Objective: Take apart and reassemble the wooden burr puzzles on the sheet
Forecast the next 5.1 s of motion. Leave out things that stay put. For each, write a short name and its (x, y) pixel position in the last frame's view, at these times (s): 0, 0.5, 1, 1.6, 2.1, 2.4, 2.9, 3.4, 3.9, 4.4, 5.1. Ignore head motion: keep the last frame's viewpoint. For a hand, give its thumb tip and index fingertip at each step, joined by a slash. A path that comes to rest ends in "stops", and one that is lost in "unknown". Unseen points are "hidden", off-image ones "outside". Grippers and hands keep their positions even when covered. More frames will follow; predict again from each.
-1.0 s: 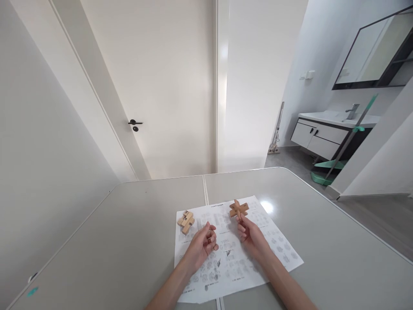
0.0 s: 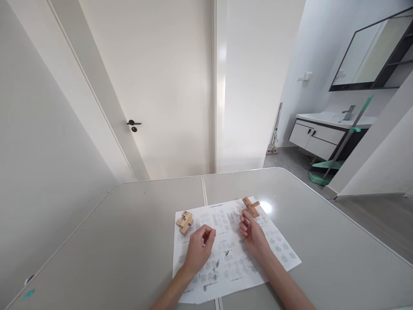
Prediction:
light wooden block burr puzzle: (185, 222) (186, 219) (204, 230) (213, 233) (213, 229) (213, 229) (217, 230) (216, 237) (214, 228) (211, 224) (213, 225)
left hand: (216, 231)/(214, 241) (190, 223)/(183, 213) (212, 233)/(202, 222) (212, 245)/(208, 220) (211, 239)/(208, 221) (214, 240)/(212, 222) (215, 240)/(213, 221) (218, 243)/(216, 221) (211, 229)/(214, 232) (206, 222)/(210, 221) (213, 228)/(210, 219)
right hand: (244, 211)/(244, 218) (228, 220)/(230, 230) (223, 226)/(226, 234) (218, 252)/(217, 228) (218, 240)/(223, 221) (221, 236)/(222, 216) (218, 243)/(219, 220) (221, 255)/(212, 228) (227, 229)/(215, 229) (230, 222)/(224, 216) (229, 222)/(224, 223)

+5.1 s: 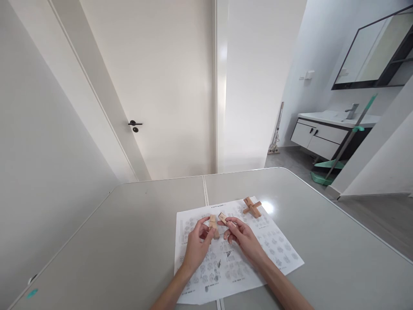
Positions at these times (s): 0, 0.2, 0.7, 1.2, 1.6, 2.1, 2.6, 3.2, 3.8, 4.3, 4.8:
light wooden block burr puzzle: (214, 225) (217, 225) (216, 229) (217, 231) (219, 239) (220, 238) (220, 238) (219, 239) (217, 233) (202, 221) (205, 223)
left hand: (214, 228)/(211, 219) (217, 231)/(214, 217) (221, 236)/(216, 218) (224, 239)/(219, 224) (216, 231)/(219, 230) (218, 233)/(222, 227) (220, 234)/(222, 233) (220, 236)/(221, 236) (225, 245)/(219, 226) (210, 226)/(201, 215) (214, 229)/(204, 216)
right hand: (230, 223)/(225, 223) (225, 227)/(221, 226) (221, 233)/(221, 226) (222, 231)/(224, 229) (223, 230)/(224, 233) (224, 229)/(226, 235) (223, 231)/(226, 236) (223, 231)/(226, 238) (227, 223)/(224, 232) (220, 242)/(213, 232) (223, 234)/(220, 230)

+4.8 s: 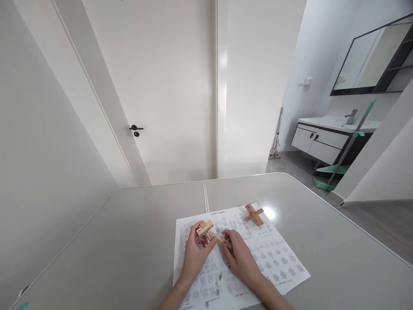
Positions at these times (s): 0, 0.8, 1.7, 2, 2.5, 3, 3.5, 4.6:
light wooden block burr puzzle: (206, 231) (208, 234) (212, 235) (213, 237) (213, 241) (214, 243) stops
left hand: (215, 237)/(205, 224) (218, 242)/(207, 225) (220, 246)/(211, 227) (219, 247)/(214, 228) (216, 251)/(217, 230) (219, 255)/(219, 232) (221, 255)/(217, 230) (223, 258)/(220, 232)
right hand: (225, 243)/(221, 238) (225, 240)/(224, 237) (225, 238)/(221, 234) (225, 241)/(219, 235) (226, 244)/(217, 238) (224, 247)/(216, 242) (228, 237)/(221, 235) (223, 239)/(224, 250)

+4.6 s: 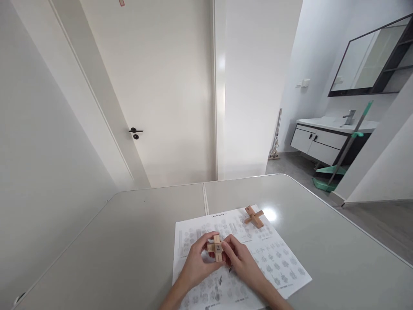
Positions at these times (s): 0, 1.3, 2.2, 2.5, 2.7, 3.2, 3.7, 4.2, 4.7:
light wooden block burr puzzle: (216, 247) (242, 225) stops
left hand: (224, 262)/(220, 236) (220, 246)/(215, 238) (218, 245)/(219, 243) (219, 245)/(219, 245) stops
right hand: (223, 243)/(224, 254) (243, 225)/(242, 232) (232, 231)/(233, 239) stops

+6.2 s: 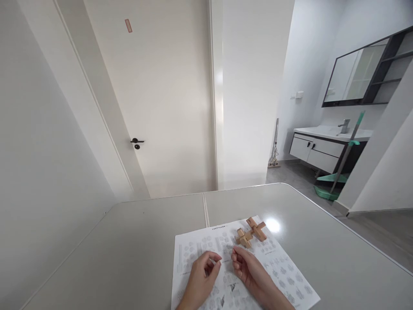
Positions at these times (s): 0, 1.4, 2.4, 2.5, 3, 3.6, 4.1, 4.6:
darker wooden cross puzzle: (256, 229) (256, 228) (235, 232) (226, 239) (213, 256) (217, 260) (214, 258) (218, 264)
left hand: (221, 261)/(222, 263) (221, 261)/(222, 263) (219, 257)/(221, 258) (218, 260)/(219, 248) (212, 265)/(215, 244) (222, 277)/(214, 242) (218, 272)/(211, 241) (220, 285)/(215, 241)
right hand: (233, 246)/(235, 254) (261, 232)/(255, 237) (236, 245)/(234, 261) (229, 252)/(228, 267) (217, 272)/(227, 290) (220, 269)/(226, 284) (226, 257)/(222, 262) (227, 253)/(228, 267)

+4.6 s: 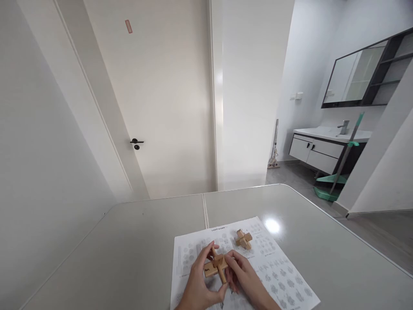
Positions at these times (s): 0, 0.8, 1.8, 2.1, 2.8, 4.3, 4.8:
darker wooden cross puzzle: (217, 265) (218, 266) (223, 254) (222, 253) (222, 253) (227, 245) (222, 251)
flat notched wooden puzzle piece: hidden hidden hidden hidden hidden (208, 240) (199, 246)
left hand: (219, 286)/(215, 243) (223, 286)/(218, 246) (223, 267)/(219, 256) (221, 262)/(220, 257) (220, 263)/(220, 255) (199, 243)/(201, 240) (192, 241)/(191, 241)
right hand: (226, 254)/(227, 269) (225, 256)/(222, 259) (231, 250)/(234, 262) (231, 252)/(233, 262) (230, 253)/(232, 263) (234, 249)/(234, 254) (233, 251)/(233, 260)

